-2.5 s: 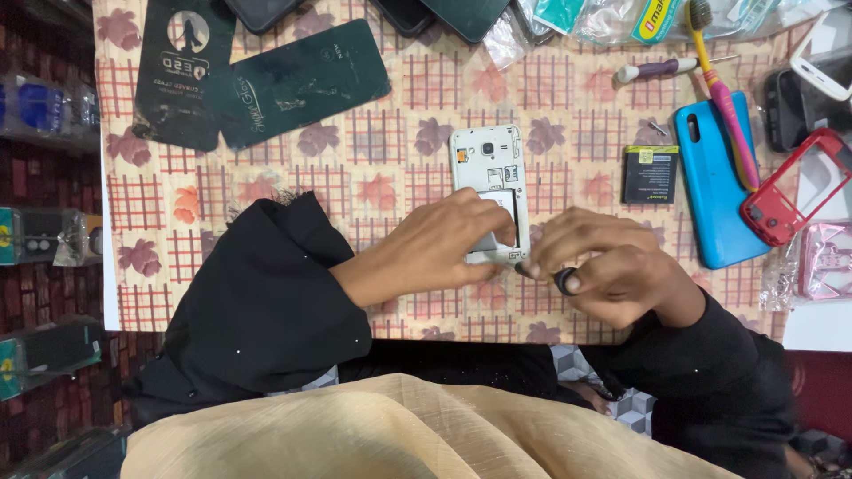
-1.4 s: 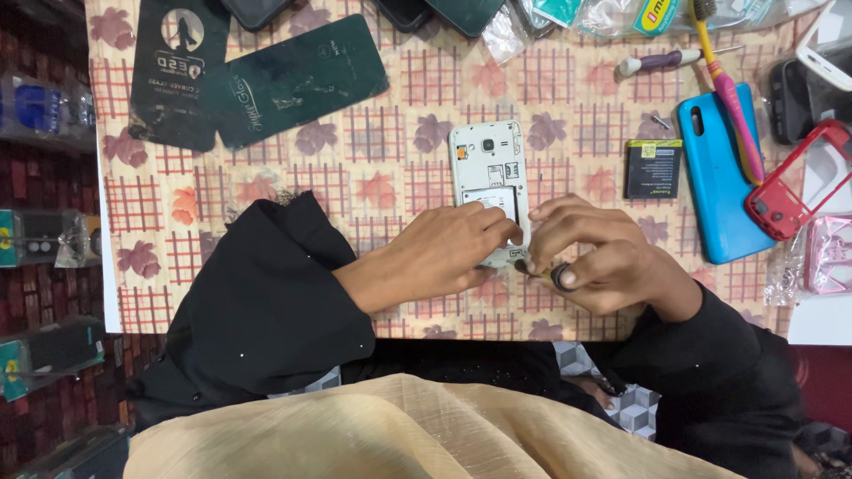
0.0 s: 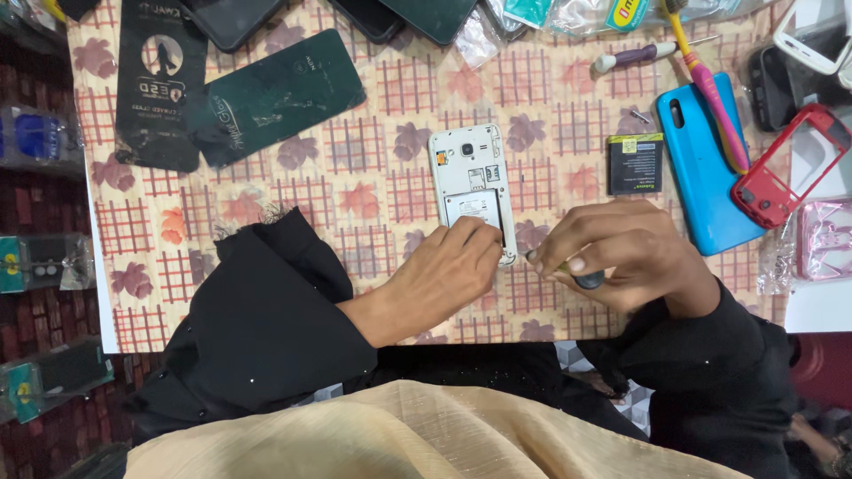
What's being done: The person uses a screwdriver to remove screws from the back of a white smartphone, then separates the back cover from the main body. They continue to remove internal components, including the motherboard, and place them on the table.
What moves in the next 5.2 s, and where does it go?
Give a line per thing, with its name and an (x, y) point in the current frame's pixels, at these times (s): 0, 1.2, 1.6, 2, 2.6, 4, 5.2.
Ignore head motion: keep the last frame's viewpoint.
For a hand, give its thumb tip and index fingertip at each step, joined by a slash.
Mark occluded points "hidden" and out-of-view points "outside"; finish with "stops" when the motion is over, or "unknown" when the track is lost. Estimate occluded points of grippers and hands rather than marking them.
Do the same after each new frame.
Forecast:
black and green screwdriver: (559, 269) (539, 270) (539, 272) (543, 258) (547, 265) (537, 259) (550, 252)
right hand: (554, 277)/(569, 257) (554, 265)/(580, 269) (563, 267)/(588, 274) (552, 265)/(566, 251) (554, 264)/(586, 271) (557, 276)/(568, 262) (554, 266)/(564, 269)

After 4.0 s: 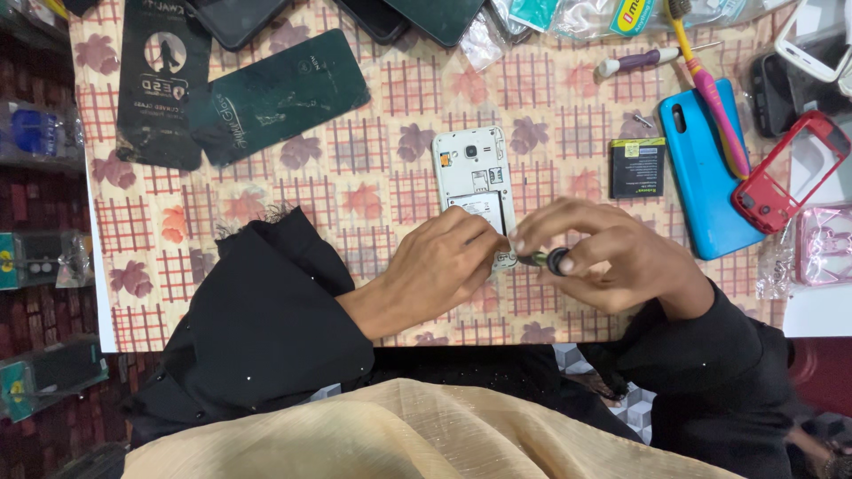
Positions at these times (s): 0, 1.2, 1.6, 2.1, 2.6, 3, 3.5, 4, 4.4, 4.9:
black and green screwdriver: (539, 259) (552, 252) (551, 249) (657, 187) (644, 171) (645, 178) (640, 195) (508, 274) (500, 275) (478, 287)
left hand: (487, 263)/(499, 244) (488, 263)/(501, 248) (487, 263)/(497, 244) (502, 262)/(507, 249) (498, 261)/(498, 255) (508, 253)/(517, 238) (478, 236)/(494, 204) (453, 266)/(490, 197) stops
right hand: (560, 276)/(571, 263) (556, 267)/(566, 269) (560, 267)/(578, 247) (628, 198)/(729, 170) (613, 182)/(713, 162) (609, 180)/(715, 159) (610, 198)/(724, 182) (497, 283)/(539, 262) (489, 287)/(522, 265) (479, 300)/(502, 296)

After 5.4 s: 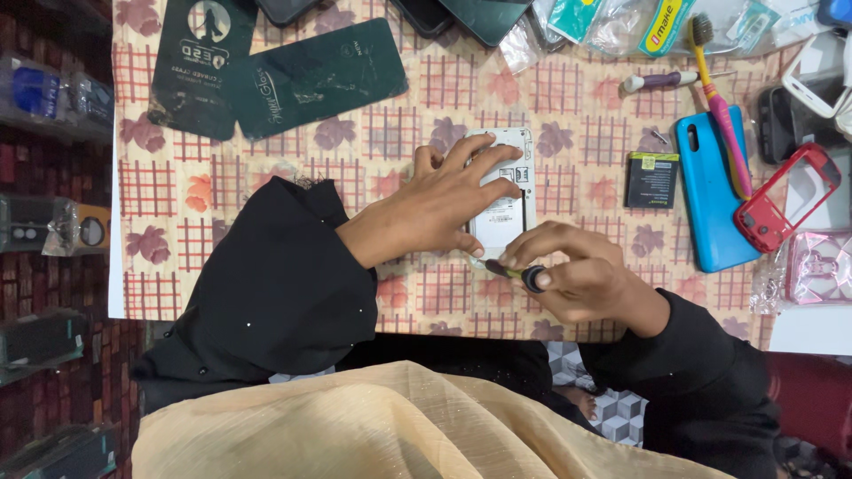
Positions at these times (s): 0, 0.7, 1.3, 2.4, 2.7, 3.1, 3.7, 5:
white smartphone body: (501, 198) (500, 196) (501, 199) (499, 199) (499, 199) (500, 200) (501, 200) (509, 236)
black and green screwdriver: (510, 271) (512, 264) (511, 269) (512, 271) (514, 270) (515, 273) (519, 276) (611, 186)
left hand: (473, 259)/(513, 201) (474, 260)/(515, 199) (474, 262)/(514, 201) (472, 259)/(513, 201) (473, 261)/(513, 200) (472, 261)/(513, 202) (472, 262)/(513, 203) (490, 237)/(500, 165)
right hand: (516, 280)/(537, 270) (514, 285)/(540, 264) (505, 286)/(535, 271) (512, 279)/(534, 269) (511, 285)/(530, 273) (507, 280)/(529, 273) (518, 282)/(539, 279) (584, 197)/(665, 171)

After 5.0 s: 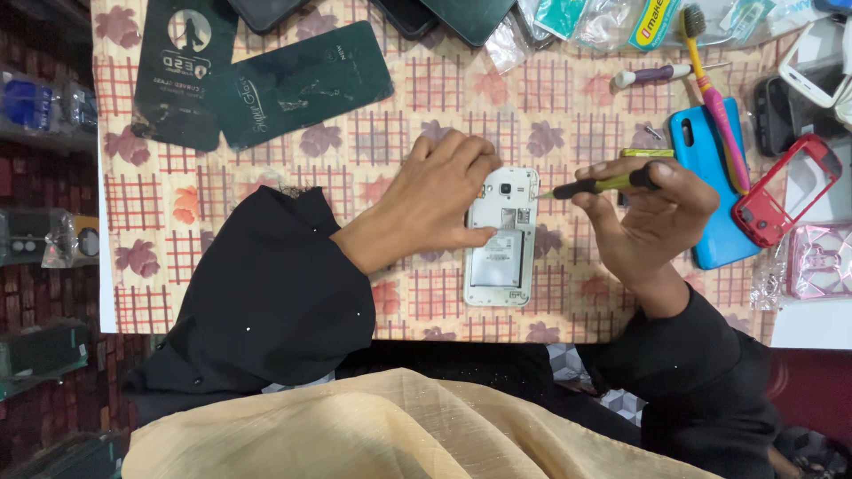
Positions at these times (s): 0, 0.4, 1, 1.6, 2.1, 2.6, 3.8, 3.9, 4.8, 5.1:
black and green screwdriver: (602, 184) (564, 207) (560, 213) (560, 205) (557, 203) (562, 191) (593, 181) (591, 179) (574, 182) (578, 178)
left hand: (483, 238)/(491, 164) (493, 252)/(493, 178) (497, 243)/(498, 182) (498, 216)/(501, 179) (497, 219)/(500, 176) (503, 221)/(500, 180) (497, 222)/(501, 178) (498, 221)/(501, 177) (497, 234)/(500, 177) (497, 243)/(499, 177)
right hand: (576, 195)/(656, 168) (549, 220)/(605, 194) (543, 222)/(592, 198) (545, 214)/(592, 186) (550, 226)/(592, 193) (531, 208)/(593, 174) (564, 191)/(630, 163) (565, 187)/(628, 160) (549, 193)/(610, 162) (553, 187)/(610, 155)

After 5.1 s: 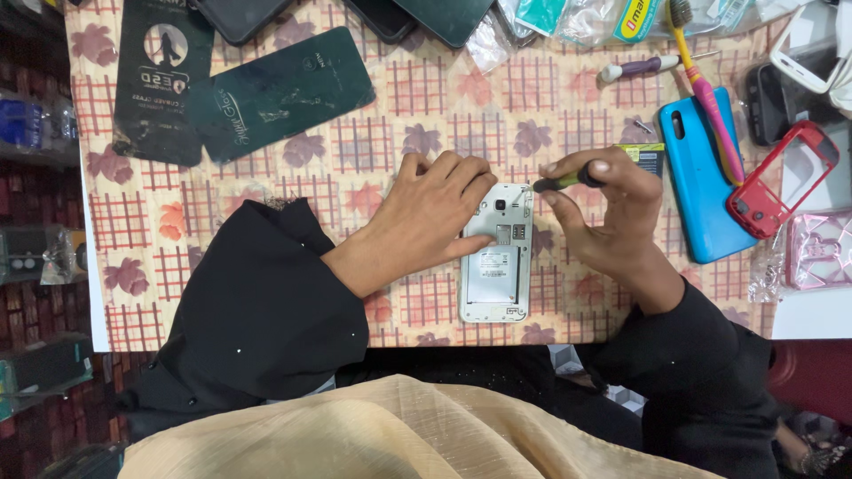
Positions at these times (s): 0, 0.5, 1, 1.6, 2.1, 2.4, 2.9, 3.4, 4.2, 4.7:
white smartphone body: (497, 253) (496, 251) (497, 252) (499, 253) (497, 231) (498, 237) (495, 234) (493, 235) (492, 242) (497, 232)
black and green screwdriver: (564, 180) (562, 174) (570, 175) (602, 157) (591, 124) stops
left hand: (487, 246)/(487, 179) (482, 258)/(485, 178) (484, 252)/(485, 179) (484, 256)/(482, 187) (486, 236)/(487, 158) (490, 247)/(493, 160) (486, 239)/(484, 157) (486, 241)/(480, 156) (462, 199)/(458, 182) (452, 196)/(464, 178)
right hand: (541, 189)/(594, 157) (546, 200)/(594, 169) (548, 185)/(590, 147) (594, 159)/(575, 127) (515, 221)/(523, 152) (512, 246)/(514, 156) (504, 241)/(510, 153) (507, 240)/(510, 156) (496, 260)/(508, 156) (509, 229)/(518, 145)

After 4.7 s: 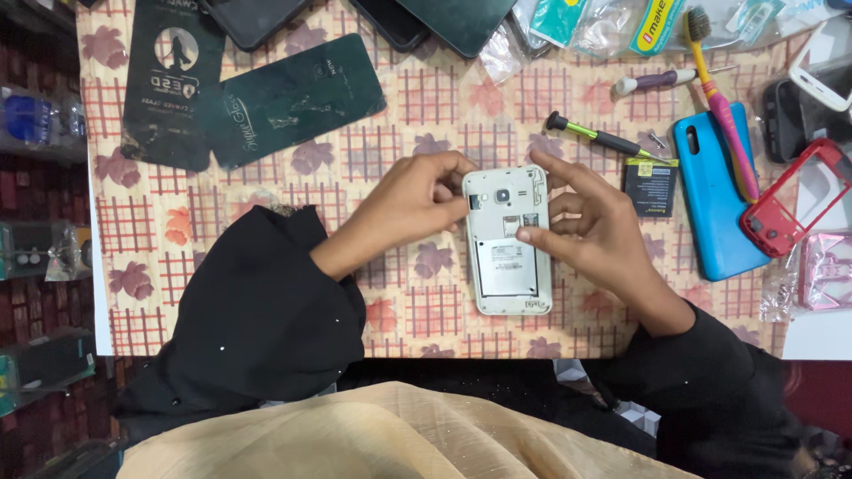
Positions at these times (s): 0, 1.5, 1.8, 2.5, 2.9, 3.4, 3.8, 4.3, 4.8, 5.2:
white smartphone body: (507, 241) (501, 227) (499, 225) (507, 207) (502, 205) (504, 208) (506, 211) (509, 211) (516, 225) (521, 224)
left hand: (464, 204)/(476, 186) (487, 231)/(459, 187) (489, 230)/(461, 183) (500, 229)/(469, 152) (495, 227)/(462, 165) (496, 226)/(466, 166) (499, 232)/(467, 155) (483, 220)/(463, 138) (493, 227)/(458, 152) (494, 233)/(482, 151)
right hand: (520, 237)/(531, 155) (508, 242)/(540, 157) (507, 242)/(539, 155) (518, 213)/(533, 152) (515, 208)/(535, 167) (514, 214)/(530, 170) (517, 216)/(528, 168) (513, 218)/(538, 163) (510, 226)/(519, 169) (512, 227)/(515, 165)

